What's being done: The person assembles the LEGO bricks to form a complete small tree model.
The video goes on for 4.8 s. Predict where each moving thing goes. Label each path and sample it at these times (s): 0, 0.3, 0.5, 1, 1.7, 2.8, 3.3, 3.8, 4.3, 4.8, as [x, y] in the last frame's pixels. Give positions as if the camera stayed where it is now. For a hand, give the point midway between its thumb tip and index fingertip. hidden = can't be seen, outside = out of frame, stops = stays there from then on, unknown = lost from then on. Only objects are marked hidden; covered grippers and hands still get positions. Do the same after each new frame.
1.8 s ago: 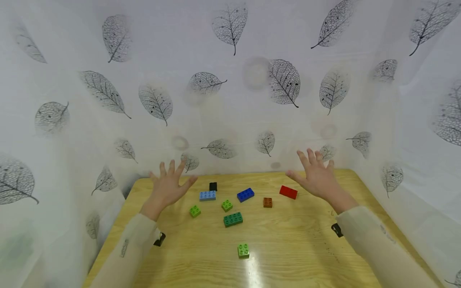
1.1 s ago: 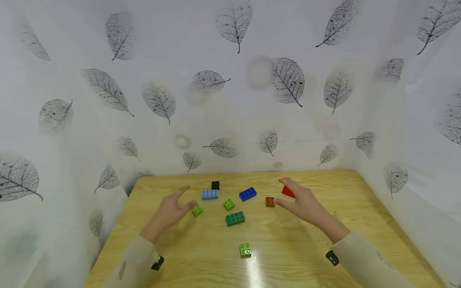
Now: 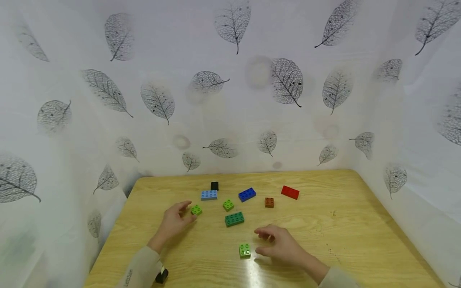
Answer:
lime green 2x2 LEGO brick: [196, 210] [196, 210] [196, 210] [196, 210] [198, 209] [226, 225] [233, 235] [240, 242] [243, 245] [243, 245]
left hand: [193, 210] [194, 210] [195, 209] [195, 211] [197, 210] [225, 227] [234, 237] [241, 246] [243, 248] [243, 249]
right hand: [254, 241] [250, 248] [248, 250] stops

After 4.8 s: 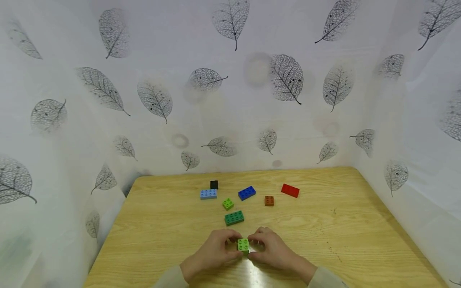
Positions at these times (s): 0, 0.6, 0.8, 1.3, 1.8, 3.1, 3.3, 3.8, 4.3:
left hand: [243, 248] [244, 248] [244, 248] [244, 248] [245, 249] [243, 244] [232, 222] [219, 205] [223, 204]

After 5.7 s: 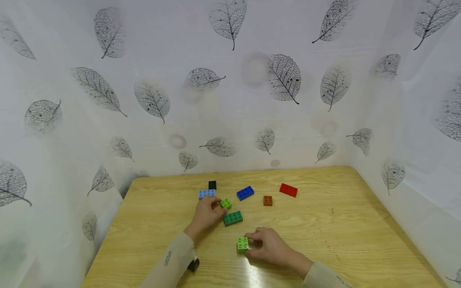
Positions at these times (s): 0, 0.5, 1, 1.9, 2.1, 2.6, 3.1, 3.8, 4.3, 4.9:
lime green 2x2 LEGO brick: [226, 204] [225, 203] [232, 208] [239, 228] [241, 232] [242, 238] stops
left hand: [224, 207] [224, 205] [230, 210] [237, 232] [239, 235] [239, 241] [241, 245] stops

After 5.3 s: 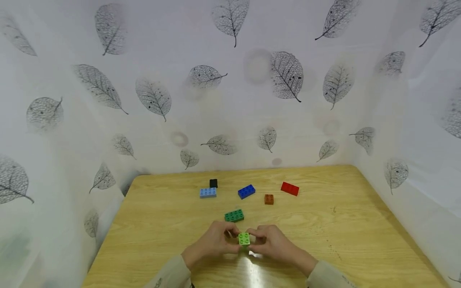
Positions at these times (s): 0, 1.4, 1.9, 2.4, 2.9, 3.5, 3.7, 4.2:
left hand: [242, 245] [239, 236] [231, 217] [231, 215] [231, 217] stops

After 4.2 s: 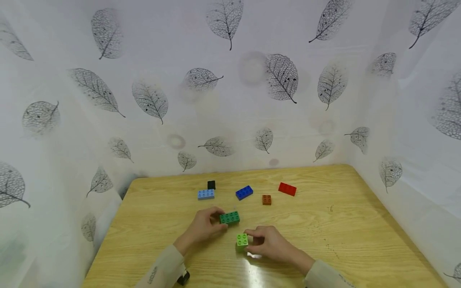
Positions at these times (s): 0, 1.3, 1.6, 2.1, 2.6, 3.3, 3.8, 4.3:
dark green 2x4 LEGO brick: [229, 218] [231, 229] [231, 232] [232, 237] stops
left hand: [227, 221] [227, 233] [227, 236] [228, 241] stops

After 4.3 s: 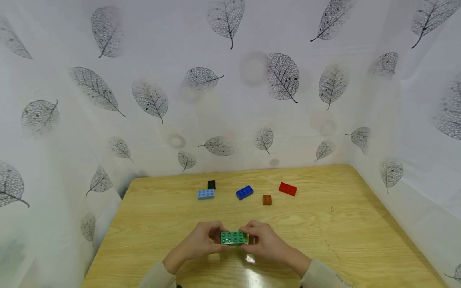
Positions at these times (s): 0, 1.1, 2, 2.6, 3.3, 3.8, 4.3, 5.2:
right hand: [237, 242] [237, 242] [237, 242] [236, 241] [237, 240] [236, 240] [236, 241] [247, 235]

